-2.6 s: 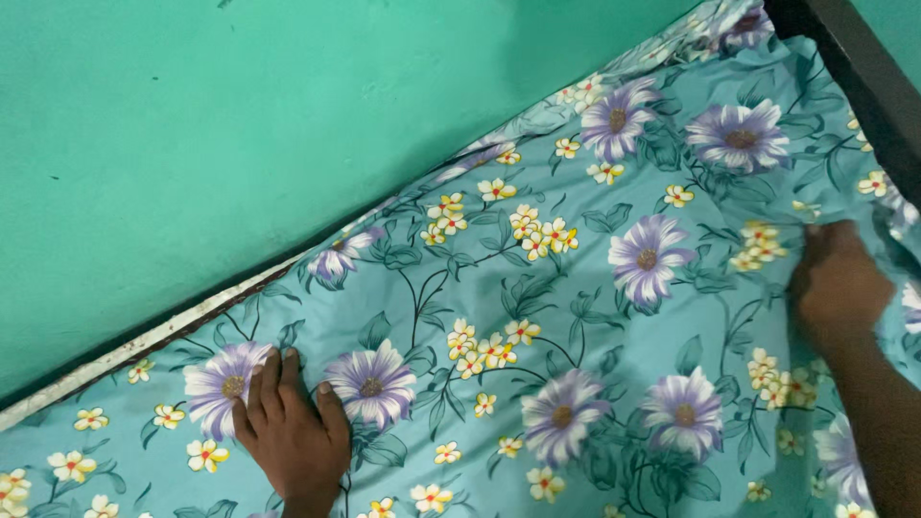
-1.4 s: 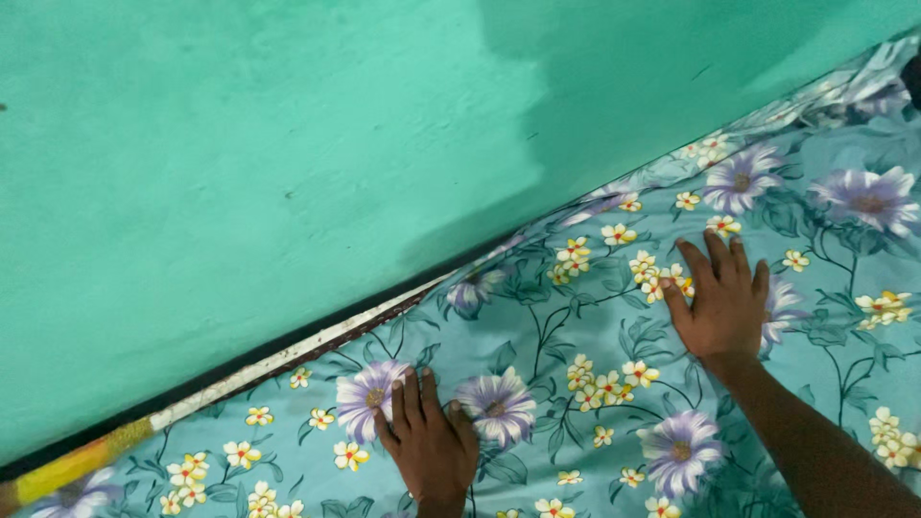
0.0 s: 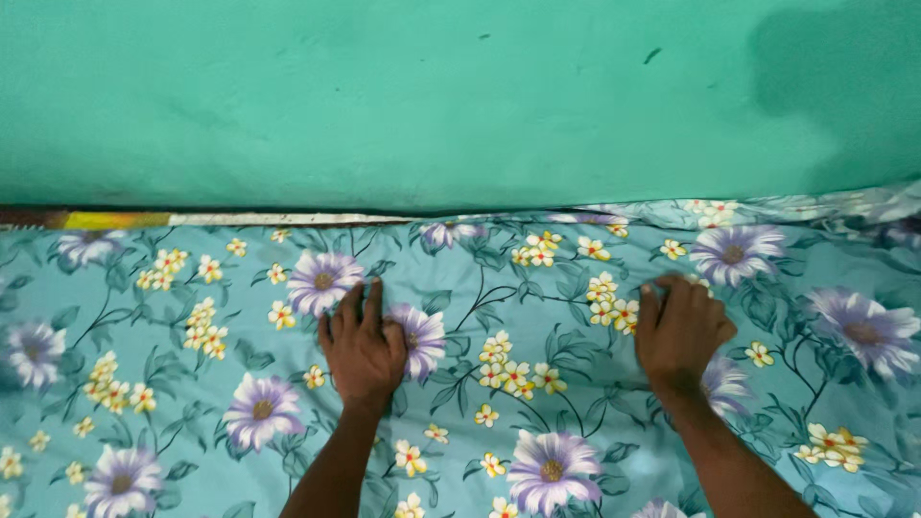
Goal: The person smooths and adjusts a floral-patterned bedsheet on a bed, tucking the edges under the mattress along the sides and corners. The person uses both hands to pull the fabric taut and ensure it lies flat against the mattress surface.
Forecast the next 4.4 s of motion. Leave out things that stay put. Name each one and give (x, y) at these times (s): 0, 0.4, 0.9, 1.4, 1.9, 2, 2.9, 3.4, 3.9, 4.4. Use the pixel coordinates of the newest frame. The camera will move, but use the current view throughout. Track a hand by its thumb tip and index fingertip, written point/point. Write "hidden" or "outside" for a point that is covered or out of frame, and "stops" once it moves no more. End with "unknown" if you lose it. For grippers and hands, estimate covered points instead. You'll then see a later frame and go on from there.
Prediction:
blue floral bedsheet: (482, 367) (485, 356) (474, 365) (472, 369) (475, 374) (476, 376) (473, 378) (461, 373) (462, 359) (488, 372)
left hand: (389, 322)/(374, 281) (390, 322)/(374, 282) (392, 310)/(381, 279) (429, 245)/(426, 229) (445, 259)/(438, 260) (444, 265)/(434, 265) (422, 236)/(378, 232) (374, 223)/(358, 217) (399, 267)/(342, 240) (477, 303)/(448, 261)
right hand: (643, 288)/(662, 275) (657, 231)/(666, 217) (640, 232)/(655, 213) (575, 248)/(580, 228) (575, 320)/(584, 271) (579, 317)/(589, 271) (645, 255)/(686, 247) (675, 265)/(703, 244) (687, 248)/(707, 231) (536, 346)/(544, 290)

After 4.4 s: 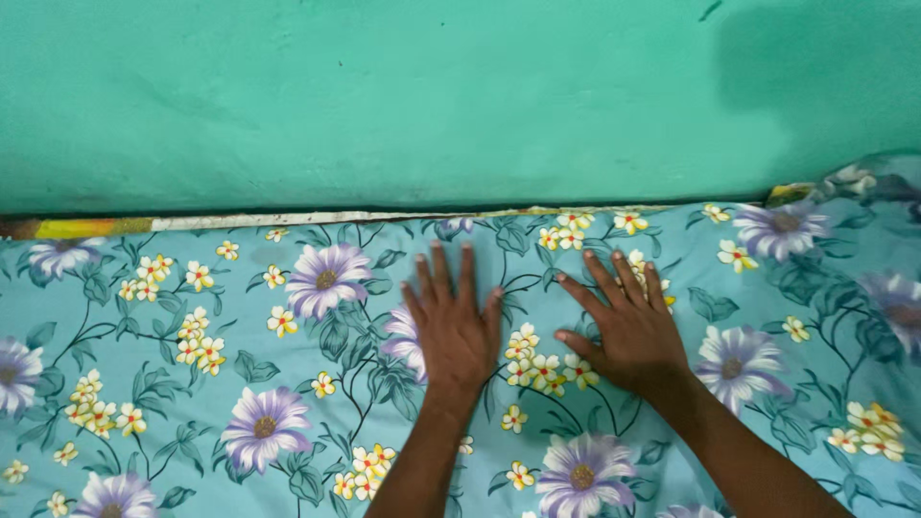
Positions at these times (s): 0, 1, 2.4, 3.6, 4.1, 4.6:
blue floral bedsheet: (511, 367) (661, 331) (667, 320) (639, 314) (642, 319) (624, 320)
left hand: (496, 292)/(462, 248) (793, 309)/(781, 248) (786, 308)/(764, 274) (775, 303)/(747, 301) stops
right hand: (562, 336)/(567, 275) (772, 347)/(818, 292) (805, 342)/(837, 296) outside (900, 235)/outside (831, 211)/(862, 228)

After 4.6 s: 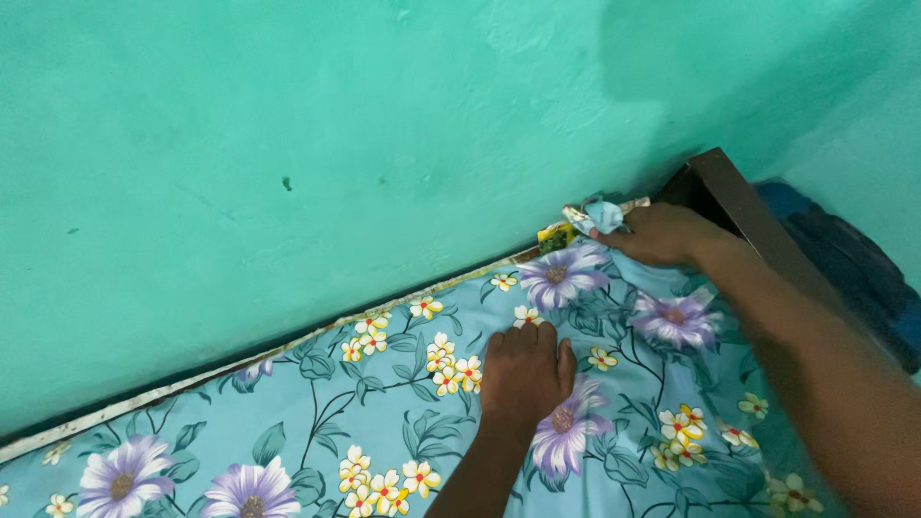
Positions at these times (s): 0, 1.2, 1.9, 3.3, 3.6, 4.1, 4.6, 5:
blue floral bedsheet: (460, 396) (468, 410) (472, 408) (462, 401) (462, 401) (465, 405) (473, 411) (496, 401)
left hand: (566, 343)/(546, 347) (566, 341)/(546, 344) (566, 341)/(545, 344) (566, 342)/(546, 346) (565, 342)/(546, 345) (566, 348)/(547, 338) (574, 345)/(547, 306) (570, 342)/(548, 306)
right hand: (593, 237)/(632, 237) (658, 277)/(671, 240) (750, 216)/(755, 211) (561, 275)/(567, 249) (577, 308)/(618, 278) (630, 267)/(632, 227) (725, 410)/(770, 355) (867, 474)/(863, 433)

